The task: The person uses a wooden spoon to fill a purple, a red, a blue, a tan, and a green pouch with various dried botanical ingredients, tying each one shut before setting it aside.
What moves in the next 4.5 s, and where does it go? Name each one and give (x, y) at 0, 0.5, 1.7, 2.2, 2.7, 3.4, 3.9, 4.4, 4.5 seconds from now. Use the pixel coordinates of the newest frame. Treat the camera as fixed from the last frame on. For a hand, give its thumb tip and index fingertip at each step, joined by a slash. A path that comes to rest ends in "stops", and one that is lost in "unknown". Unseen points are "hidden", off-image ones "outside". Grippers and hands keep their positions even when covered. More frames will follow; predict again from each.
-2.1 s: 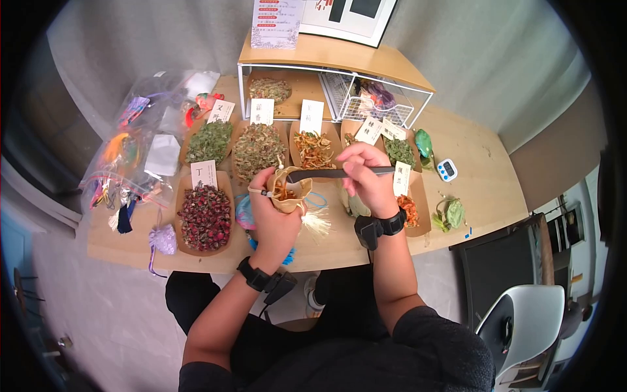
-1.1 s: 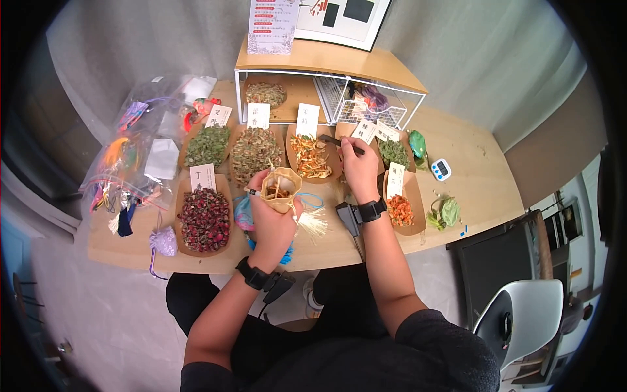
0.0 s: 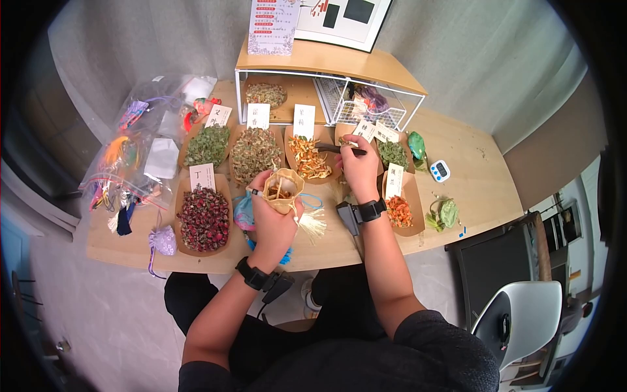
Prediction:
dark wooden tongs: (340, 149) (340, 144) (333, 143) (338, 148) (333, 147) (339, 144) (323, 169) (333, 147) (334, 148)
right hand: (345, 147)/(343, 138) (356, 143)/(349, 127) (335, 144)/(332, 141) (343, 143)/(340, 144) (336, 144)/(333, 144) (343, 144)/(340, 132) (340, 158)/(324, 145) (360, 145)/(348, 144) (362, 143)/(351, 143)

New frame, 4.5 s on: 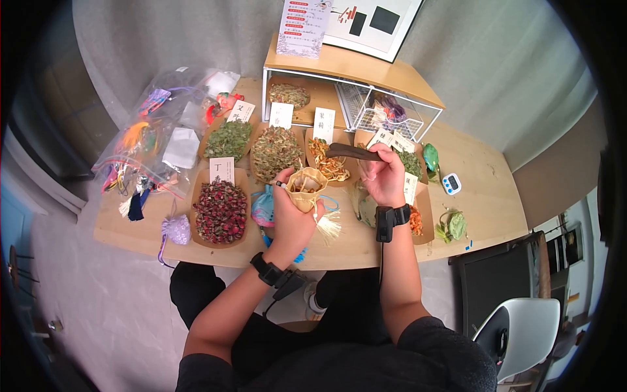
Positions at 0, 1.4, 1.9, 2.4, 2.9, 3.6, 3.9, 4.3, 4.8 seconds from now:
dark wooden tongs: (356, 153) (347, 162) (356, 154) (352, 155) (343, 151) (356, 155) (346, 155) (347, 155) (356, 153)
right hand: (383, 150)/(373, 149) (345, 154)/(346, 159) (357, 149)/(358, 152) (354, 148)/(350, 155) (344, 154)/(343, 151) (360, 152)/(357, 151) (348, 154)/(347, 153) (349, 153)/(349, 147) (369, 151)/(362, 143)

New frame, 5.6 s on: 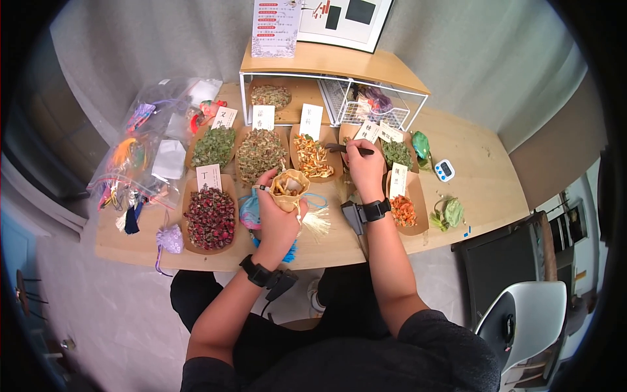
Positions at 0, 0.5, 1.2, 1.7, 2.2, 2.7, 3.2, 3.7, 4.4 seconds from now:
tan drawstring pouch: (289, 190) (290, 190) (293, 191) (292, 198) (287, 216) (285, 213) (276, 208) (277, 209) (272, 207)
dark wooden tongs: (349, 149) (331, 156) (336, 156) (351, 151) (327, 215) (320, 210) (313, 206) (326, 199) (340, 215)
left hand: (303, 201)/(276, 171) (303, 201)/(277, 172) (307, 201)/(282, 173) (312, 208)/(292, 175) (315, 209)/(291, 174) (312, 208)/(283, 173) (307, 206)/(278, 172) (307, 206)/(274, 172) (290, 196)/(296, 180)
right hand: (350, 145)/(348, 147) (333, 153)/(332, 144) (348, 150)/(339, 142) (365, 153)/(356, 148) (330, 214)/(326, 206) (323, 202)/(317, 189) (313, 200)/(310, 186) (325, 194)/(323, 183) (350, 232)/(349, 219)

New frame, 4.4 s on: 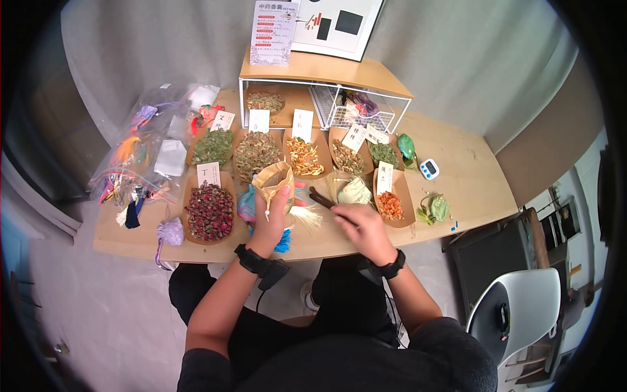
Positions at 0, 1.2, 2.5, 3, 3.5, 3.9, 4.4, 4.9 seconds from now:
tan drawstring pouch: (273, 185) (316, 195) (312, 199) (314, 208) (303, 200) stops
dark wooden tongs: (331, 206) (323, 229) (334, 202) (393, 220) (434, 231) (458, 246) (452, 249) (441, 214)
pale green drawstring pouch: (354, 193) (354, 193) (354, 193) (354, 193) (354, 193) (354, 193) (362, 193) (368, 176)
left hand: (286, 186)/(290, 173) (295, 185)/(303, 180) (304, 174)/(313, 185) (302, 175)/(305, 170) (309, 194)/(308, 183) (366, 210)/(359, 189) (357, 201)/(352, 185) (381, 194)/(370, 170)
right hand: (340, 221)/(339, 209) (335, 197)/(337, 195) (342, 219)/(341, 197) (402, 224)/(390, 215) (443, 233)/(437, 230) (465, 249)/(461, 247) (452, 256)/(457, 248) (445, 222)/(439, 219)

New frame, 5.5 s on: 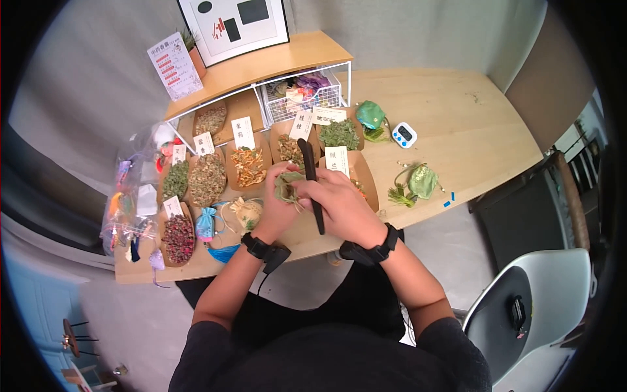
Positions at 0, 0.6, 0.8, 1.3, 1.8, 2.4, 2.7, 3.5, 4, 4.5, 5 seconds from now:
dark wooden tongs: (312, 186) (332, 114) (327, 125) (332, 125) (358, 138) (400, 146) (400, 141) (307, 130) (303, 139) (301, 140) (310, 133)
pale green drawstring pouch: (288, 186) (279, 176) (295, 181) (298, 184) (285, 177) (273, 175) (268, 171) (282, 182) (296, 180) (292, 182) (290, 180)
labeled paper tray of orange dried petals: (358, 183) (358, 183) (358, 183) (358, 183) (343, 194) (376, 186) (383, 183) stops
left hand: (314, 199)/(291, 168) (296, 183)/(281, 166) (304, 191)/(291, 172) (306, 195)/(295, 177) (301, 186)/(291, 169) (292, 182)/(288, 171) (291, 182)/(280, 167) (291, 195)/(276, 176) (301, 192)/(288, 173) stops
right hand: (304, 201)/(303, 191) (332, 110)/(320, 112) (328, 123)/(323, 122) (334, 122)/(330, 124) (351, 158)/(357, 152) (398, 166)/(397, 162) (397, 153)/(398, 153) (303, 126)/(301, 129) (298, 137)/(302, 137) (296, 140)/(299, 137) (306, 130)/(305, 125)

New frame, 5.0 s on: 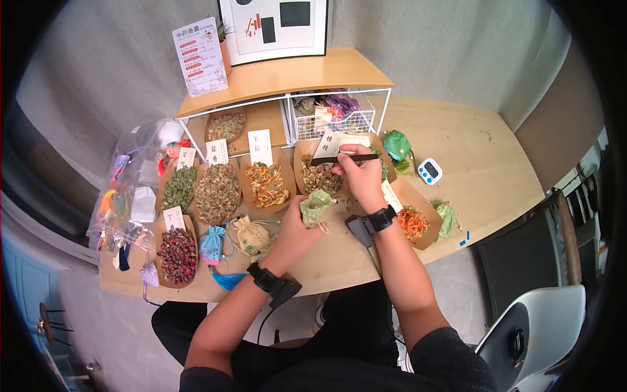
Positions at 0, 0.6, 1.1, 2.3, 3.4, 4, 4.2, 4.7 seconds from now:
pale green drawstring pouch: (315, 208) (307, 203) (324, 213) (324, 214) (321, 209) (335, 221) (333, 220) (310, 205)
left hand: (325, 224)/(310, 201) (325, 220)/(306, 194) (333, 233)/(322, 203) (328, 237)/(325, 208) (330, 234)/(321, 204) (336, 245)/(333, 214) (336, 244)/(334, 213) (326, 225)/(313, 197)
right hand: (341, 156)/(340, 149) (351, 156)/(345, 150) (335, 162)/(337, 159) (333, 165)/(335, 162) (351, 151)/(346, 149) (330, 164)/(331, 158) (334, 160)/(332, 154) (357, 159)/(342, 150)

